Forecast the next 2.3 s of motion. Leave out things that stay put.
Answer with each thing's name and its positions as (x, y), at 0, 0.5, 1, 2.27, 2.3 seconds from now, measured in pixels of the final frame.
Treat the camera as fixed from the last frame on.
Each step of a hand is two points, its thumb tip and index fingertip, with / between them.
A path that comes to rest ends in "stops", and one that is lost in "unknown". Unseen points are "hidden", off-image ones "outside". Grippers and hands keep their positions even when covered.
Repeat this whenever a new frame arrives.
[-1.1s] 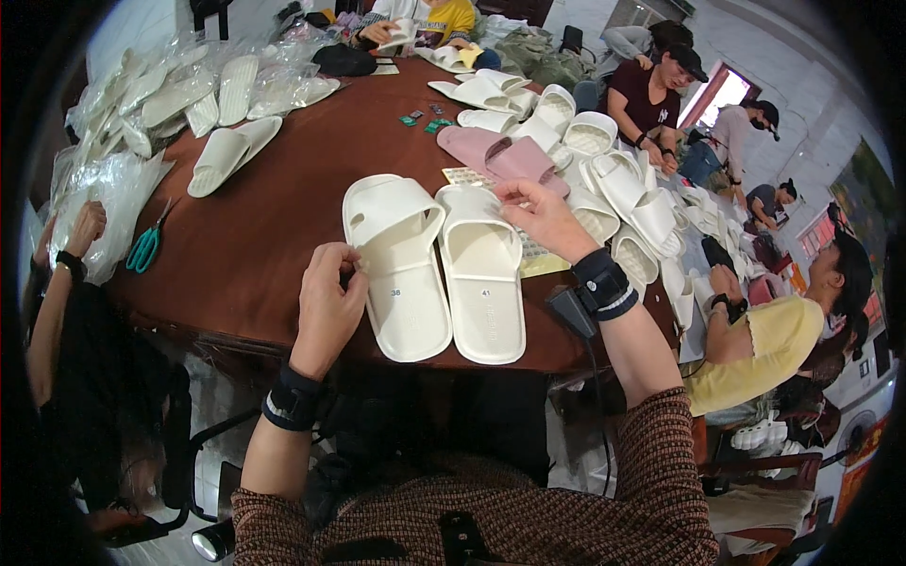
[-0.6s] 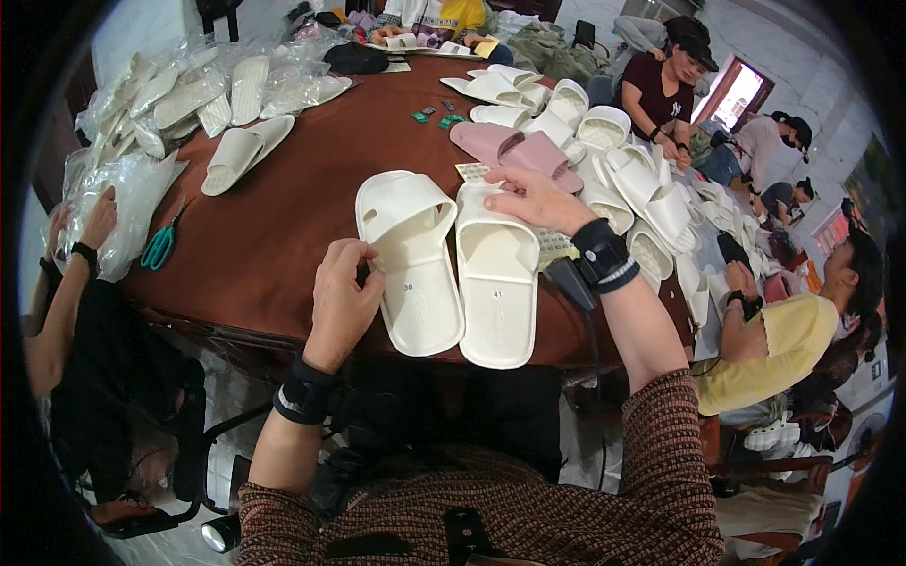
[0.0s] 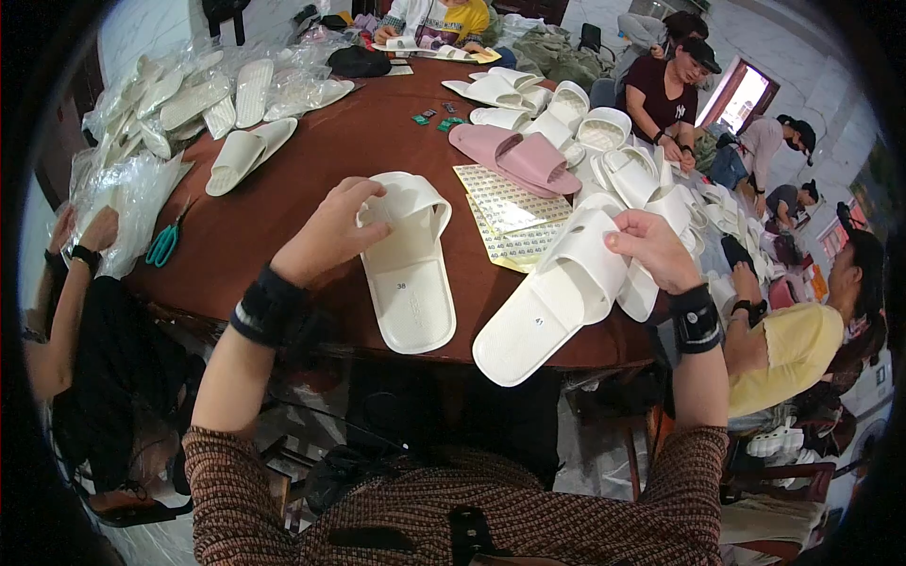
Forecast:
white slide sandal: (405, 260) (418, 267) (410, 288) (421, 309) (421, 309)
white slide sandal: (559, 290) (541, 274) (499, 294) (482, 314) (477, 315)
left hand: (378, 221)/(376, 190) (394, 242)/(387, 193) (395, 301)/(377, 235) (371, 315)/(347, 265) (371, 315)/(346, 265)
right hand: (606, 241)/(605, 241) (632, 243)/(620, 245) (605, 288)/(581, 275) (572, 326)/(552, 300) (568, 329)/(547, 302)

